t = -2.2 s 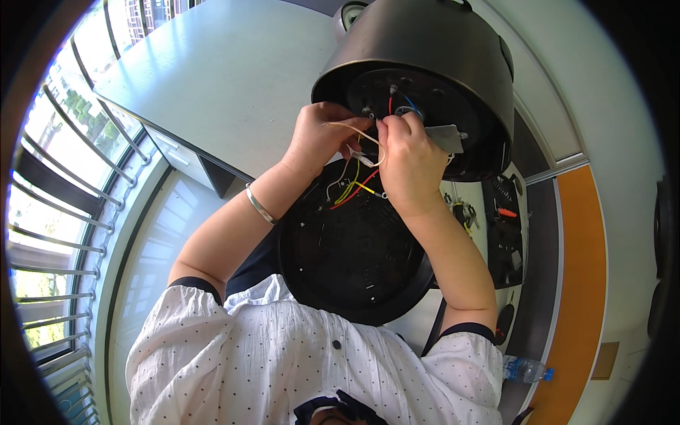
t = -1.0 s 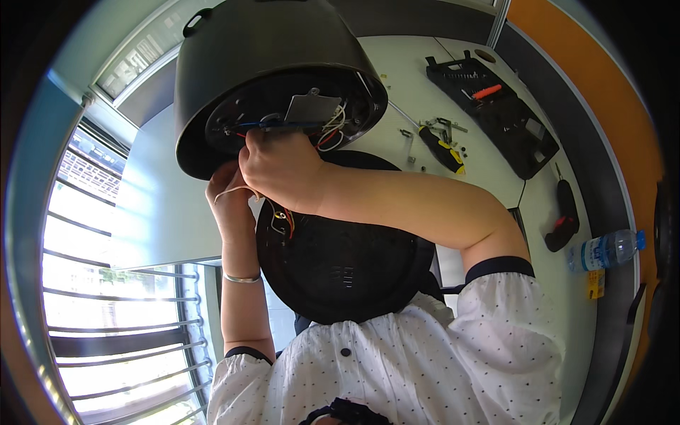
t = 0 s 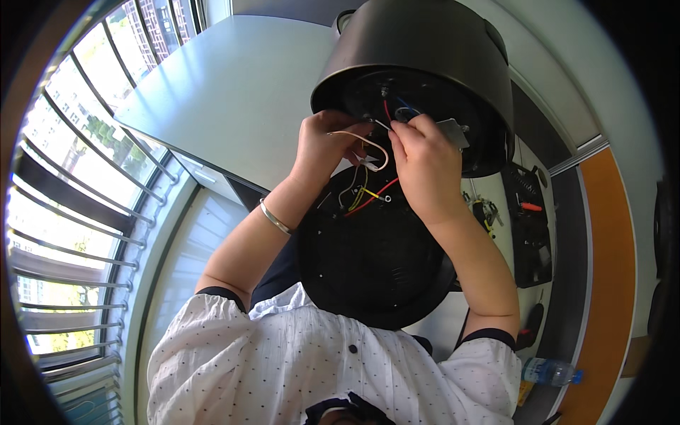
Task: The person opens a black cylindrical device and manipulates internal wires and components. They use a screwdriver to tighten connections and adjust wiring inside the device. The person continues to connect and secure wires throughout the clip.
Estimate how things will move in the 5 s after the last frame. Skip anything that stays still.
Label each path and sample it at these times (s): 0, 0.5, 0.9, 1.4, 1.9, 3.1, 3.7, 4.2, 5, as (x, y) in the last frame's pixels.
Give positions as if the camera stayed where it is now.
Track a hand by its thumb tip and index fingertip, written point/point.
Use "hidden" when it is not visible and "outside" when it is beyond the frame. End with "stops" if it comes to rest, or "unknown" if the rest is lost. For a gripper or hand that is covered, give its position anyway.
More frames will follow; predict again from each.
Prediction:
left hand: (369, 126)/(360, 128) (371, 128)/(361, 127) (372, 128)/(361, 127) (372, 128)/(364, 111) (375, 124)/(374, 116) (373, 125)/(371, 116) stops
right hand: (396, 135)/(399, 130) (394, 136)/(399, 137) (392, 133)/(397, 134) (393, 130)/(397, 129) (394, 131)/(399, 129) (395, 135)/(403, 138) (400, 135)/(406, 145) (395, 132)/(401, 132) (407, 132)/(411, 130)

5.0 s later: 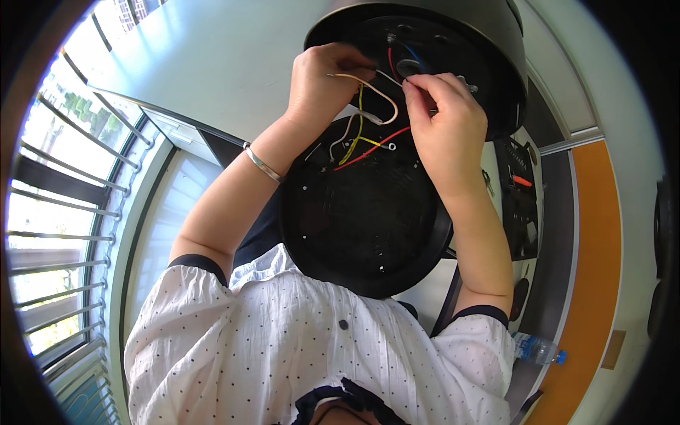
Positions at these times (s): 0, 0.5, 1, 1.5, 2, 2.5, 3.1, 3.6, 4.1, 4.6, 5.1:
short white wire: (393, 80) (391, 87) (379, 82) (325, 65) (388, 87) (395, 90) (393, 84) stops
yellow-green wire: (360, 123) (353, 131) (346, 118) (299, 123) (353, 128) (358, 124) (361, 123) stops
left hand: (369, 73)/(366, 63) (359, 73)/(357, 64) (353, 72)/(351, 62) (306, 63)/(302, 51) (361, 75)/(355, 68) (362, 78)/(358, 70) (364, 79)/(362, 69) (367, 78)/(366, 70) (369, 80)/(367, 70) (371, 80)/(366, 69) (372, 79)/(362, 68)
right hand: (411, 85)/(414, 84) (437, 180)/(442, 175) (397, 211)/(401, 211) (368, 214)/(373, 217) (392, 215)/(397, 213) (415, 181)/(420, 178) (410, 99)/(411, 88) (404, 92)/(406, 86) stops

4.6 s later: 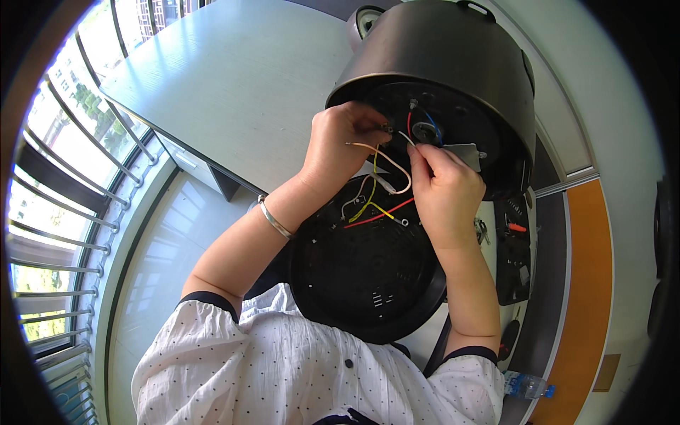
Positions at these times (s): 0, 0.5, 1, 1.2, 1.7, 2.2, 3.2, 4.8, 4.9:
right hand: (417, 149)/(421, 149) (415, 150)/(419, 151) (413, 149)/(418, 156) (414, 150)/(417, 151) (414, 152)/(419, 145) (448, 180)/(458, 173) (409, 137)/(406, 133) (402, 128)/(408, 132) (410, 127)/(411, 127)

